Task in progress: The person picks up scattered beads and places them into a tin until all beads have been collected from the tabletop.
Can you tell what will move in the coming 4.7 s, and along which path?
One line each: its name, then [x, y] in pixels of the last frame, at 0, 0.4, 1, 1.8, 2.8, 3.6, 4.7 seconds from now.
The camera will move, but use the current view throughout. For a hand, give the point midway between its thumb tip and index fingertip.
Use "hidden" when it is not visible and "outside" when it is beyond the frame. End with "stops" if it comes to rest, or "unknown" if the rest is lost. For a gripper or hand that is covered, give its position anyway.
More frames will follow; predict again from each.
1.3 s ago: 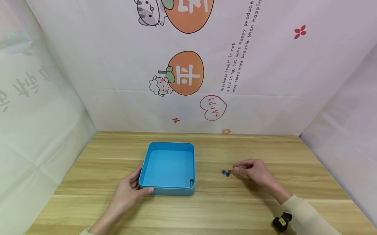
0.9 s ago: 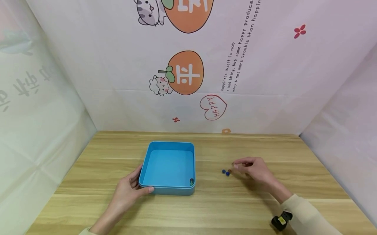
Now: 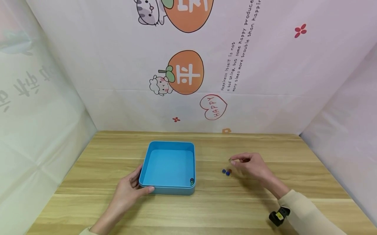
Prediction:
clear glass bead: [230, 160] [229, 159] [228, 157] [218, 153] [200, 148] [184, 148] [165, 155]
right hand: [234, 161] [234, 160] [231, 158] [223, 154] [206, 148] [190, 148] [171, 155]

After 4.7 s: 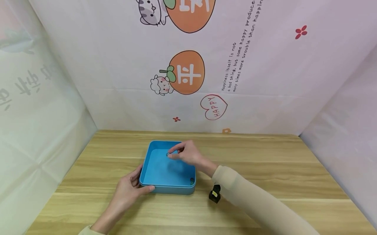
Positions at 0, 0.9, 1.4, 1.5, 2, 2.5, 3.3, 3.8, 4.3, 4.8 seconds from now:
clear glass bead: [167, 155] [163, 159] [163, 158] [163, 158] [190, 185] stops
right hand: [172, 155] [168, 158] [168, 158] [168, 158] [173, 154] [197, 154] [218, 162] [229, 162] [235, 164] [236, 167]

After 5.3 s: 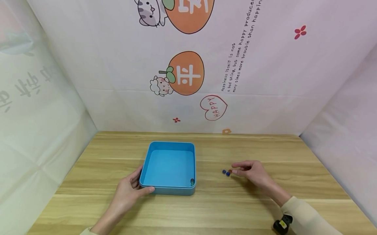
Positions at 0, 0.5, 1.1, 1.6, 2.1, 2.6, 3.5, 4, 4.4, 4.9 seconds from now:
red glass bead: [230, 171] [230, 171] [230, 171] [230, 171] [230, 171] [230, 171] [233, 167] [231, 164] [231, 162] [228, 158]
right hand: [236, 169] [235, 170] [234, 171] [234, 172] [234, 172] [234, 172] [236, 168] [236, 165] [235, 163] [232, 159]

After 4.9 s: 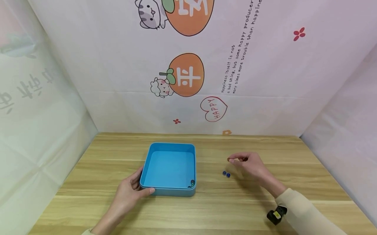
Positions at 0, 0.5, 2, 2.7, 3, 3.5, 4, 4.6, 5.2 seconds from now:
red glass bead: [229, 159] [224, 155] [195, 147] [178, 149] [174, 151] [168, 155] [164, 157] [164, 159] [166, 173]
right hand: [232, 160] [228, 155] [199, 148] [182, 150] [178, 152] [173, 156] [170, 157] [169, 159] [176, 151]

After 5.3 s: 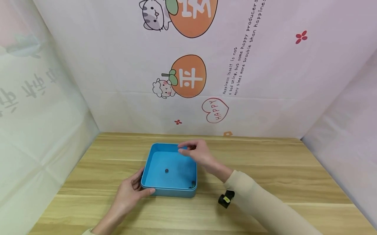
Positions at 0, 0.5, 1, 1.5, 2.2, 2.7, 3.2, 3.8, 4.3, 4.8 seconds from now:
right hand: [182, 149] [212, 146] [224, 154] [231, 162] [236, 170] [234, 174] [233, 176] stops

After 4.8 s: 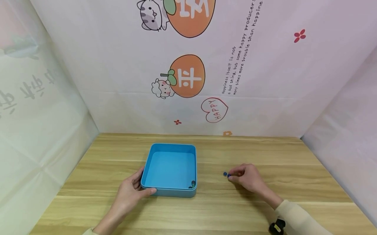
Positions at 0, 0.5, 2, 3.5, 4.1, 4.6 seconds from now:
dark blue glass bead: [229, 176] [231, 174] [230, 167] [220, 156] [211, 152] [201, 150]
right hand: [232, 177] [234, 176] [234, 168] [224, 157] [214, 154] [205, 151]

